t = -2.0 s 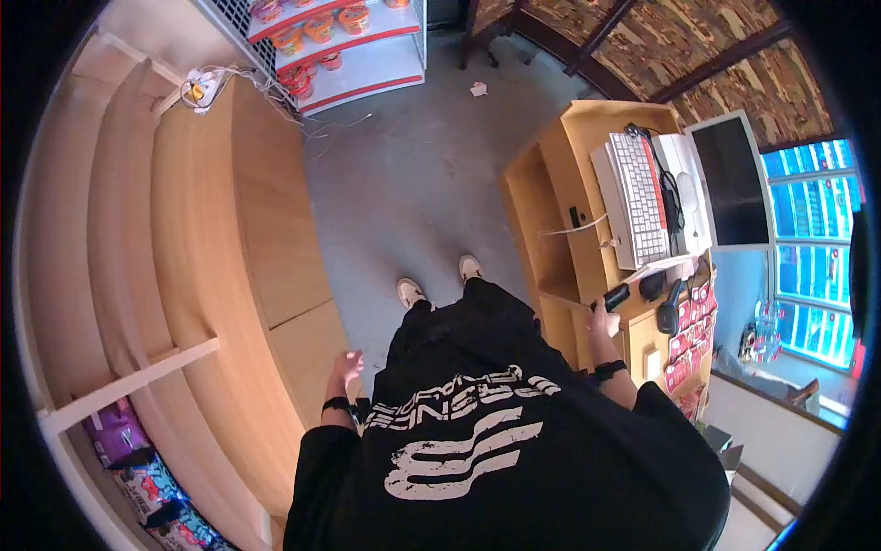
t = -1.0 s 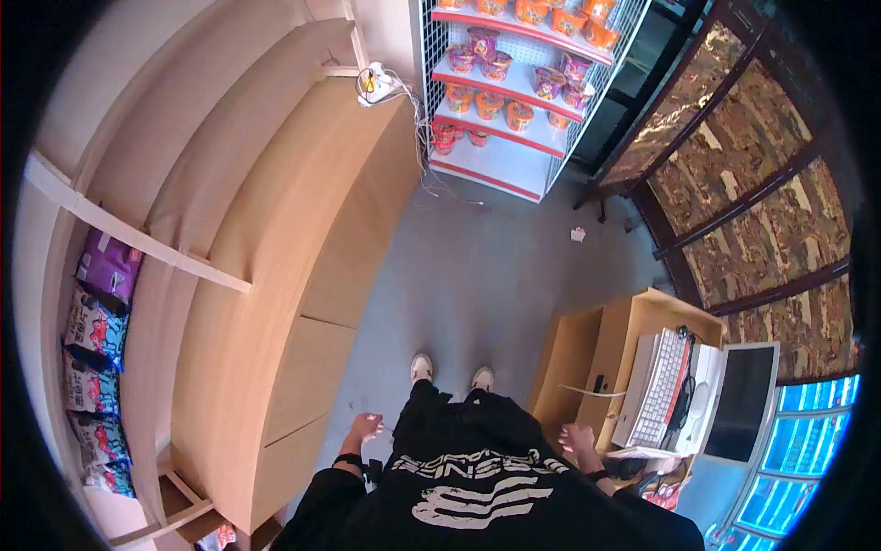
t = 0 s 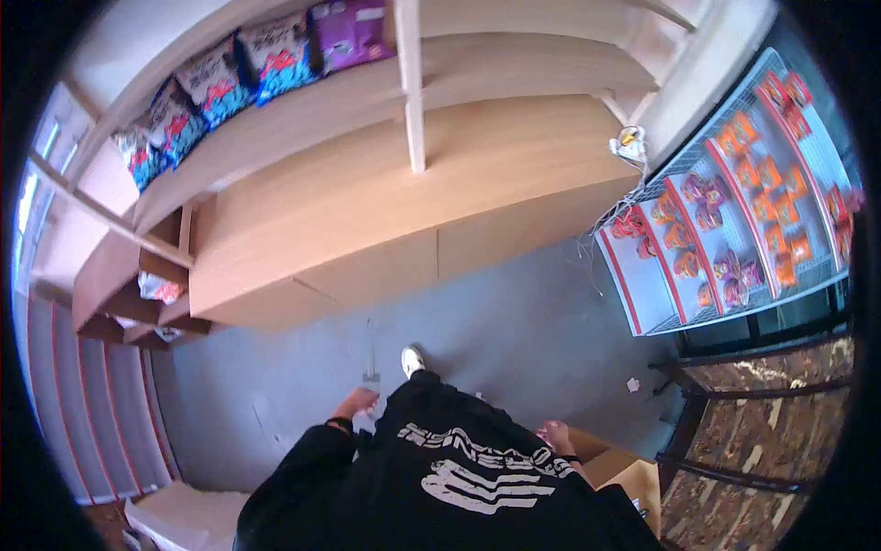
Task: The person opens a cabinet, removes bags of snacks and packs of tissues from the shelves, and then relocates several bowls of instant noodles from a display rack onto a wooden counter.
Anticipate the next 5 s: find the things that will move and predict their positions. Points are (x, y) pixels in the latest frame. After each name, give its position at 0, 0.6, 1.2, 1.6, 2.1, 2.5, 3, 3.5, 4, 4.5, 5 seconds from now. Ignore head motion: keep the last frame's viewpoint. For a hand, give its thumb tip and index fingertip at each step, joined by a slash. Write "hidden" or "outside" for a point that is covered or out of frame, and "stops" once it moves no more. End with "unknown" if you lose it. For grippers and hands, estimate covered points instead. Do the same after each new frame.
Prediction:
wooden cabinet door: (268, 306) (268, 306) (266, 309) (264, 312) (261, 315) (268, 315) (268, 313) (270, 323) (258, 354) (247, 374) (240, 376)
wooden cabinet door: (374, 270) (374, 270) (374, 270) (374, 270) (374, 270) (374, 270) (374, 270) (374, 270) (374, 270) (358, 273) (365, 292)
left hand: (377, 395)/(373, 403) (346, 365)/(347, 369) (313, 329)/(309, 334) (287, 297)/(306, 294) (292, 286)/(311, 284) (290, 283)/(306, 281) (286, 286)/(301, 283) (290, 314)/(298, 306) (273, 392)/(273, 389) (220, 434)/(228, 434) (212, 432)/(224, 432)
right hand: (545, 422)/(542, 425) (495, 325)/(498, 325) (421, 264)/(424, 268) (443, 279)/(448, 282) (415, 349)/(425, 352) (391, 316)/(399, 316) (420, 336)/(429, 338) (429, 330)/(436, 332) (384, 327)/(390, 325) (296, 313)/(291, 293) (326, 322)/(325, 322)

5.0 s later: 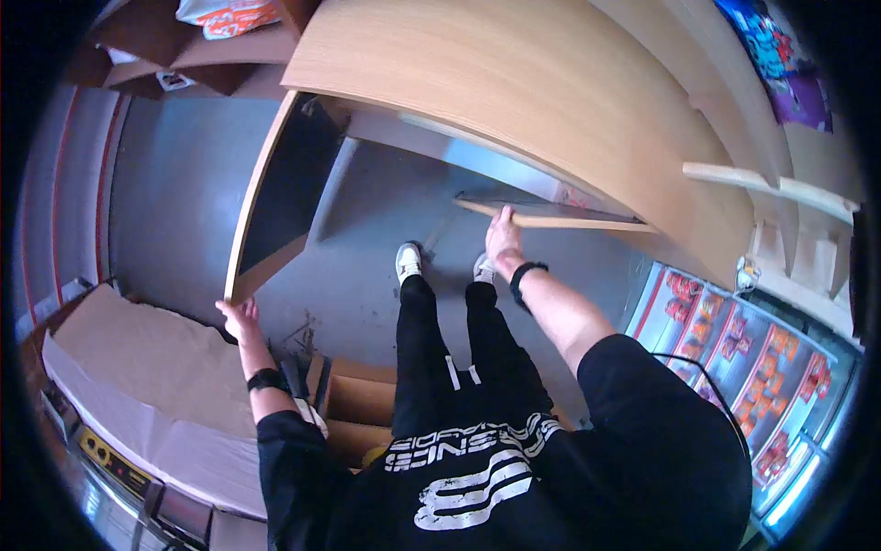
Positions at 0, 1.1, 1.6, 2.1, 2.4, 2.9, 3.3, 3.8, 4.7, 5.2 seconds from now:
wooden cabinet door: (553, 215) (625, 292) (621, 291) (616, 290) (606, 274) (606, 244) stops
left hand: (219, 298)/(236, 296) (406, 317)/(393, 311) (436, 319)/(425, 314) (441, 316)/(431, 304) (393, 285)/(387, 279) (351, 222)/(353, 223) (336, 210)/(339, 211) (319, 253)/(322, 254) (286, 241)/(292, 241) (279, 242)/(284, 243)
right hand: (499, 219)/(497, 219) (576, 344)/(579, 346) (585, 359)/(588, 356) (597, 362)/(601, 357) (593, 352)/(597, 351) (734, 202)/(751, 194) unknown

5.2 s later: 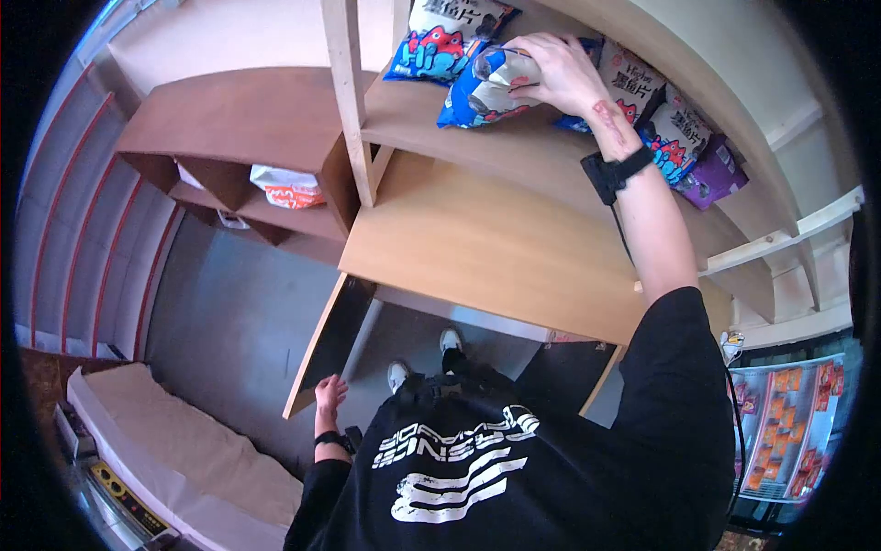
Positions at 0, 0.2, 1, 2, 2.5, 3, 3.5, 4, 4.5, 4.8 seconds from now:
wooden cabinet door: (330, 342) (330, 342) (330, 342) (352, 377) (354, 369) (357, 375) (355, 381) (356, 358) stops
blue and white snack bag: (440, 39) (440, 39) (440, 39) (440, 39) (440, 39) (440, 39) (440, 39) (440, 39) (499, 106) (515, 142)
blue and white snack bag: (489, 87) (464, 122) (412, 382) (443, 366) (408, 316) hidden hidden hidden hidden hidden
left hand: (336, 374)/(337, 375) (348, 366)/(340, 359) (380, 380)/(383, 383) (344, 414)/(337, 414) (352, 416)/(345, 418) (346, 408)/(340, 411) (343, 406)/(336, 409) (341, 398)/(333, 399) stops
right hand: (518, 91)/(508, 49) (504, 140)/(489, 92) (435, 377)/(436, 370) (463, 364)/(460, 364) (426, 313)/(426, 317) (411, 316)/(410, 314) (434, 390)/(433, 388) (494, 194)/(502, 177) (506, 86)/(512, 95) (512, 99)/(520, 106)

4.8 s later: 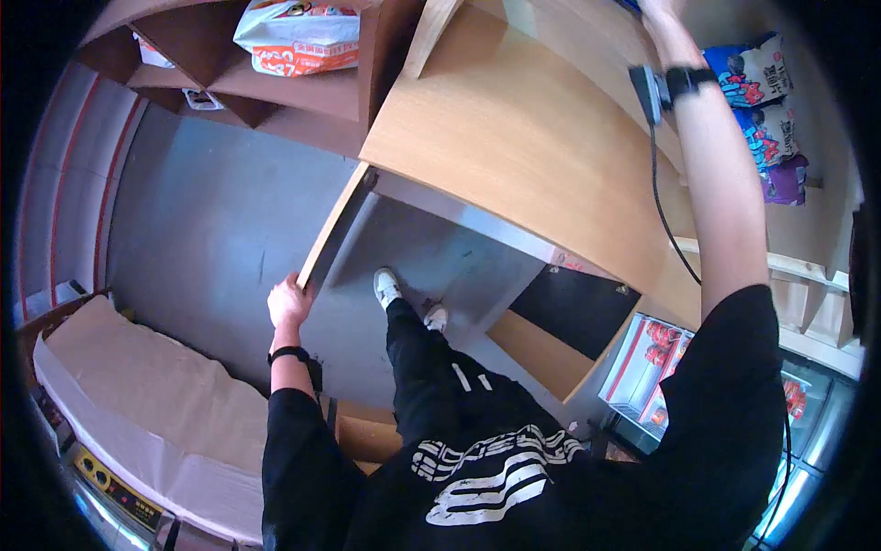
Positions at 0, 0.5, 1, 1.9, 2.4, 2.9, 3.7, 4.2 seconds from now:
wooden cabinet door: (335, 227) (334, 227) (330, 217) stops
blue and white snack bag: (629, 6) (464, 267) (482, 213) (490, 203) (467, 202) (460, 162) (451, 175) hidden
right hand: outside (536, 282)/(541, 282) (507, 214)/(512, 215) (497, 228)/(499, 222) (497, 218)/(497, 214) (489, 169)/(502, 171) (476, 223)/(493, 214) (634, 208)/(631, 210)

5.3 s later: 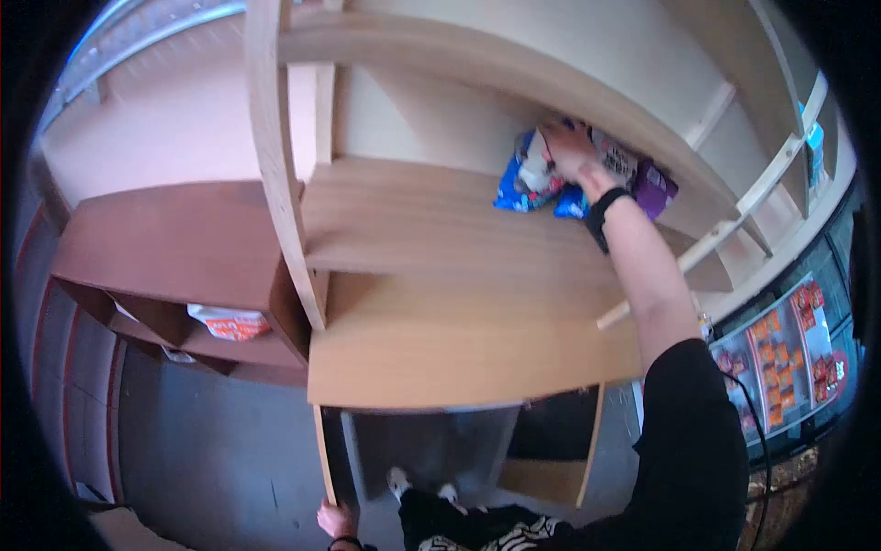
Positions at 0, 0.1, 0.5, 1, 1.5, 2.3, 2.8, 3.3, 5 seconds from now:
blue and white snack bag: (531, 172) (524, 171) (516, 225) (539, 458) (491, 466) hidden hidden hidden hidden
blue and white snack bag: (610, 165) (610, 165) (610, 165) (610, 165) (610, 165) (610, 165) (610, 165) (610, 165) (590, 221)
left hand: (341, 500)/(332, 504) (342, 500)/(333, 504) (342, 495)/(330, 500) (351, 479)/(337, 465) (447, 383)/(406, 355) (458, 393)/(433, 356) (458, 394)/(433, 356) (462, 393)/(433, 356) (463, 392)/(439, 357)
right hand: (556, 160)/(542, 122) (550, 169)/(537, 132) (569, 248)/(579, 230) (585, 452)/(584, 443) (525, 470)/(520, 472) (482, 384)/(479, 379) (509, 441)/(504, 444) (659, 289)/(662, 277) (644, 256)/(650, 237)

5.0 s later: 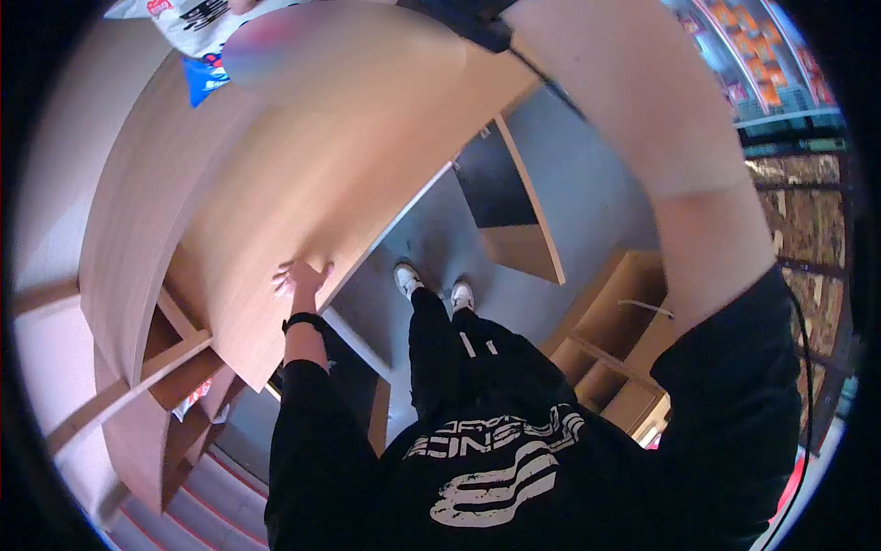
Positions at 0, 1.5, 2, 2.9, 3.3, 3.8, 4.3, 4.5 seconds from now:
purple snack bag: hidden hidden hidden outside outside outside (497, 243) (472, 245)
right hand: (246, 2)/outside (413, 165)/(413, 169) (427, 223)/(428, 230) unknown

